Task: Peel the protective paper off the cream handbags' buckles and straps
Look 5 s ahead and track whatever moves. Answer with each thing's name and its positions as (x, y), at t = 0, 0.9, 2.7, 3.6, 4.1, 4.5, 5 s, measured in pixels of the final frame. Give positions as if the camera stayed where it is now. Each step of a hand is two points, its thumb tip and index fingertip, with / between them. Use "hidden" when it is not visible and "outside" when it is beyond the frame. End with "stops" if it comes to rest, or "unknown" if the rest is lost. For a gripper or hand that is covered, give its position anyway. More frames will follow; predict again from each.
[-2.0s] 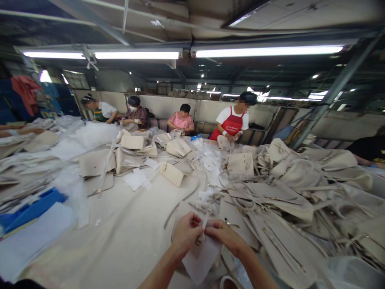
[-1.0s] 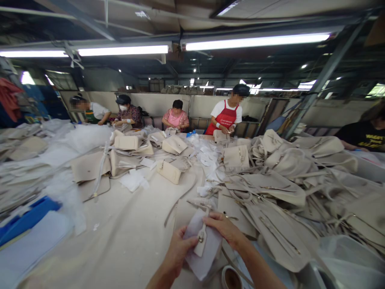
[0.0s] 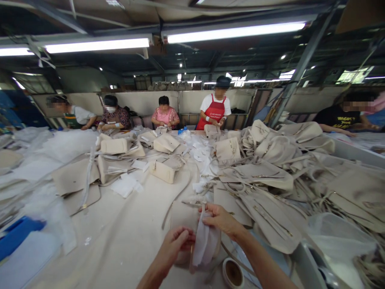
white protective paper sheet: (204, 241) (214, 233) (218, 236) (223, 239) (212, 239) (202, 239) (199, 226)
left hand: (192, 234)/(194, 236) (214, 229)/(212, 232) (219, 228)/(219, 228) (215, 221)/(212, 220) (206, 212)/(211, 218) (203, 218)/(201, 226) (195, 225)/(197, 225)
right hand: (204, 222)/(199, 213) (215, 237)/(220, 249) (227, 257)/(230, 239) (226, 251)/(228, 250) unknown

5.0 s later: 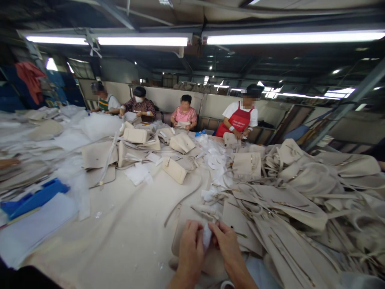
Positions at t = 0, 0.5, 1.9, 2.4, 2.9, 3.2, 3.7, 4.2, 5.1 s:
white protective paper sheet: (207, 236) (209, 234) (209, 240) (207, 230) (205, 228) (205, 227) (198, 242) stops
left hand: (204, 234)/(206, 234) (213, 231)/(212, 236) (216, 227)/(208, 226) (213, 221)/(207, 228) (206, 227)/(208, 228) (204, 226)/(208, 226) (205, 224)/(198, 227) (206, 227)/(196, 226) (194, 226)/(197, 234)
right hand: (209, 222)/(214, 235) (210, 226)/(207, 224) unknown

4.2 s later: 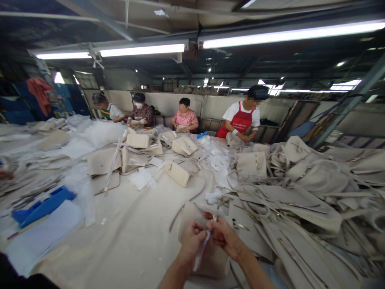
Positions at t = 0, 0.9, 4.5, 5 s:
cream handbag: (205, 239) (205, 236) hidden (196, 205)
white protective paper sheet: (202, 249) (204, 247) hidden (195, 184)
left hand: (210, 231)/(200, 231) (198, 230)/(202, 239) unknown
right hand: (209, 223)/(205, 216) (204, 205)/(203, 199) outside outside

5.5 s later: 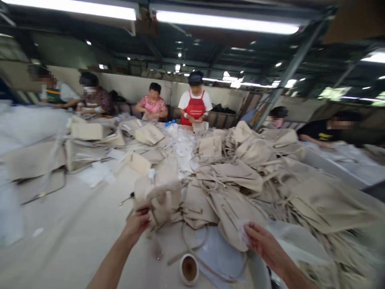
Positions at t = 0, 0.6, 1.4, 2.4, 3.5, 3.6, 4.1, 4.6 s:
small white paper strip: (244, 234) (150, 220) (151, 227) (149, 229) (149, 224) (148, 224) (147, 229) (148, 228)
left hand: (155, 216)/(151, 212) (152, 220)/(147, 219) (155, 220)/(151, 226) (152, 218)/(150, 225) (148, 221)/(151, 223) (148, 220)/(150, 223) (143, 217)/(152, 224) (152, 218)/(152, 224)
right hand: (244, 230)/(243, 233) (148, 221)/(151, 221) (151, 221)/(153, 220) (150, 219)/(152, 219) (148, 216)/(152, 219) (148, 216)/(151, 218) (148, 216)/(150, 220) (149, 214)/(149, 221)

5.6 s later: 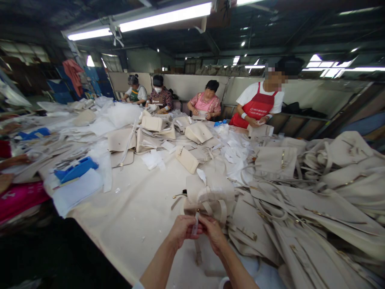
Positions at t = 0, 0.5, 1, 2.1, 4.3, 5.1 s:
right hand: (198, 215)/(195, 219) (198, 218)/(196, 222) (198, 217)/(198, 224) (195, 217)/(197, 222) (217, 266)/(220, 276) (198, 215)/(202, 222)

